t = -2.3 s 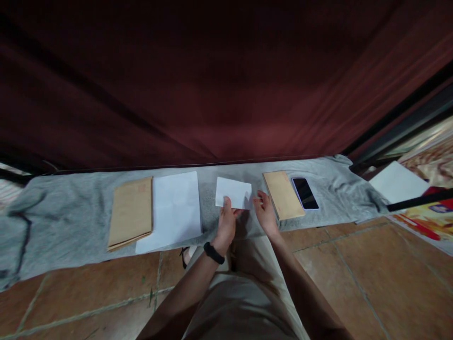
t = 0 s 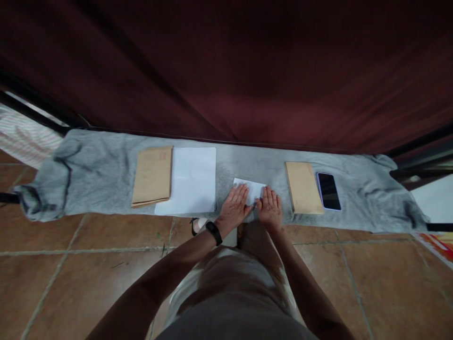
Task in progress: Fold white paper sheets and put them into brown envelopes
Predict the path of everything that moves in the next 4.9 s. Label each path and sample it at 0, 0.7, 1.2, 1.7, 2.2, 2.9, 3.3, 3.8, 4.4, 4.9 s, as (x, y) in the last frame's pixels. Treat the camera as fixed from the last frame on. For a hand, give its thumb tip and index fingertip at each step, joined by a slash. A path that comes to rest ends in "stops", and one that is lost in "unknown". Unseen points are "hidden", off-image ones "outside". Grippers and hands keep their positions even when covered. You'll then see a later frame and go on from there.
folded white paper: (249, 193) (249, 191) (250, 192) (252, 193) (250, 194) (252, 190) (252, 192) (256, 185) stops
left hand: (251, 207)/(249, 190) (253, 203)/(257, 189) (247, 197)/(249, 185) (243, 197)/(241, 183) (244, 205)/(247, 193) (242, 202)/(243, 188) (251, 216)/(254, 202) (252, 211)/(255, 197) (252, 219)/(255, 203) (247, 222)/(248, 205)
right hand: (259, 201)/(265, 189) (254, 198)/(256, 186) (254, 197)/(257, 186) (261, 199)/(265, 187) (263, 189)/(262, 182) (265, 195)/(263, 196) (266, 201)/(264, 200) (267, 195)/(266, 198) (254, 214)/(250, 202) (262, 215)/(260, 202)

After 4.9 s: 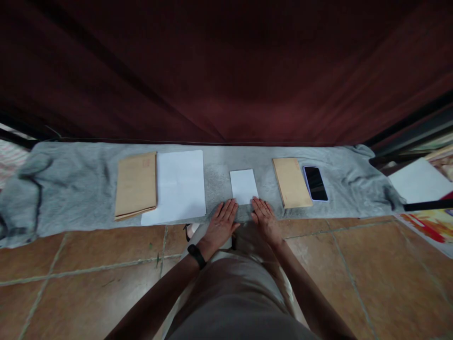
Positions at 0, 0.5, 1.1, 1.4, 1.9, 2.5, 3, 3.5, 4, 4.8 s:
folded white paper: (244, 187) (244, 186) (244, 187) (244, 186) (243, 186) (242, 186) (242, 187) (243, 186) (243, 186) (241, 196)
left hand: (238, 223)/(238, 206) (241, 222)/(242, 205) (241, 212)/(240, 197) (240, 200)/(239, 187) (239, 191)/(237, 179) (237, 190)/(237, 179) (237, 191)/(237, 180) (233, 192)/(238, 182) (238, 179)/(239, 171) (231, 187)/(230, 187)
right hand: (253, 215)/(250, 201) (244, 215)/(241, 202) (253, 211)/(251, 198) (253, 211)/(251, 198) (253, 210)/(251, 198) (239, 188)/(237, 178) (245, 178)/(245, 169) (240, 197)/(239, 186) (250, 198)/(252, 186) (253, 198)/(253, 187)

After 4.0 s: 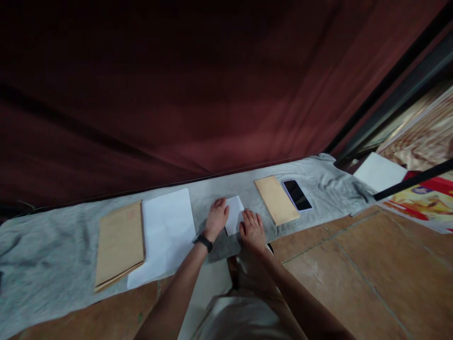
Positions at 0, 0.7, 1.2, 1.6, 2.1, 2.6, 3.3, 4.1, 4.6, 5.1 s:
folded white paper: (233, 214) (233, 225) (228, 215) stops
left hand: (227, 209)/(227, 201) (222, 218)/(221, 218) unknown
right hand: (243, 225)/(242, 212) (245, 225)/(243, 213) (236, 232)/(231, 221) (236, 238)/(231, 226) (235, 239)/(229, 227) (239, 241)/(234, 227) (243, 238)/(237, 225) (239, 223)/(234, 212) stops

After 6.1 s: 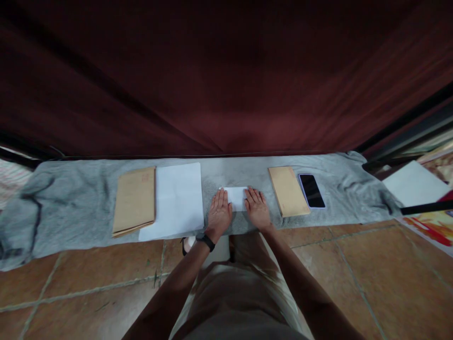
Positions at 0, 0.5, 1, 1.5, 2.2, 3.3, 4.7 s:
left hand: (230, 205)/(226, 192) (234, 217)/(238, 204) (239, 225)/(240, 211) (238, 227)/(238, 210) (244, 217)/(245, 205) (233, 207)/(231, 194) (219, 212)/(227, 195)
right hand: (246, 202)/(245, 191) (254, 204)/(249, 192) (246, 211)/(241, 201) (248, 220)/(244, 208) (249, 221)/(245, 209) (248, 205)/(246, 196) (252, 204)/(246, 195)

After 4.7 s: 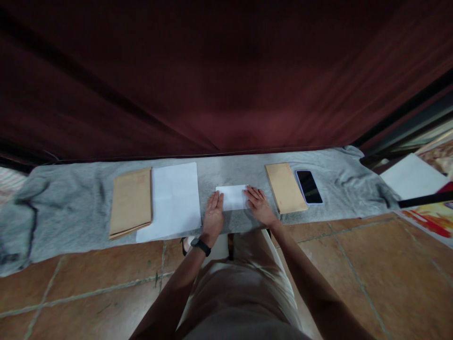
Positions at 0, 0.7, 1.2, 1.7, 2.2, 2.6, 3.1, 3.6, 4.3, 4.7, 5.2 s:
folded white paper: (233, 197) (233, 197) (233, 197) (233, 197) (235, 177) (242, 201) stops
left hand: (216, 211)/(223, 194) (240, 221)/(240, 206) (242, 213)/(238, 199) (236, 212)/(231, 197) (222, 201)/(216, 183) (224, 213)/(229, 199) (230, 219)/(237, 209) (238, 209)/(241, 196) (233, 209)/(230, 195) (248, 228)/(249, 211) (243, 231)/(245, 214)
right hand: (250, 202)/(243, 193) (246, 201)/(243, 192) (245, 197)/(243, 187) (245, 192)/(244, 183) (250, 184)/(245, 184) (256, 214)/(251, 214) (256, 218)/(247, 215) (243, 209)/(243, 197) (253, 212)/(255, 197) stops

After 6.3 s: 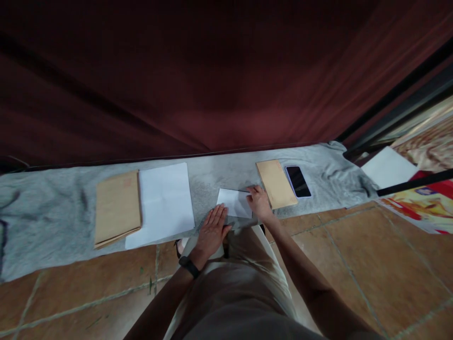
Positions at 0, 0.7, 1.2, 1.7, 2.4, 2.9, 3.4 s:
folded white paper: (234, 203) (234, 197) (237, 205) (245, 196) stops
brown envelope: (118, 207) (118, 207) (118, 207) (118, 207) (118, 207) (117, 208) (89, 205)
left hand: (229, 226)/(227, 210) (224, 210)/(220, 201) (225, 213)/(227, 209) (175, 197)/(170, 188) (134, 213)/(102, 213) (118, 219)/(92, 219) (87, 214)/(80, 225)
right hand: (249, 197)/(246, 191) (246, 209)/(248, 209) (244, 209)/(244, 207) (249, 205)/(252, 207) (248, 212)/(248, 212) (248, 213)/(250, 213) (246, 216)/(246, 217)

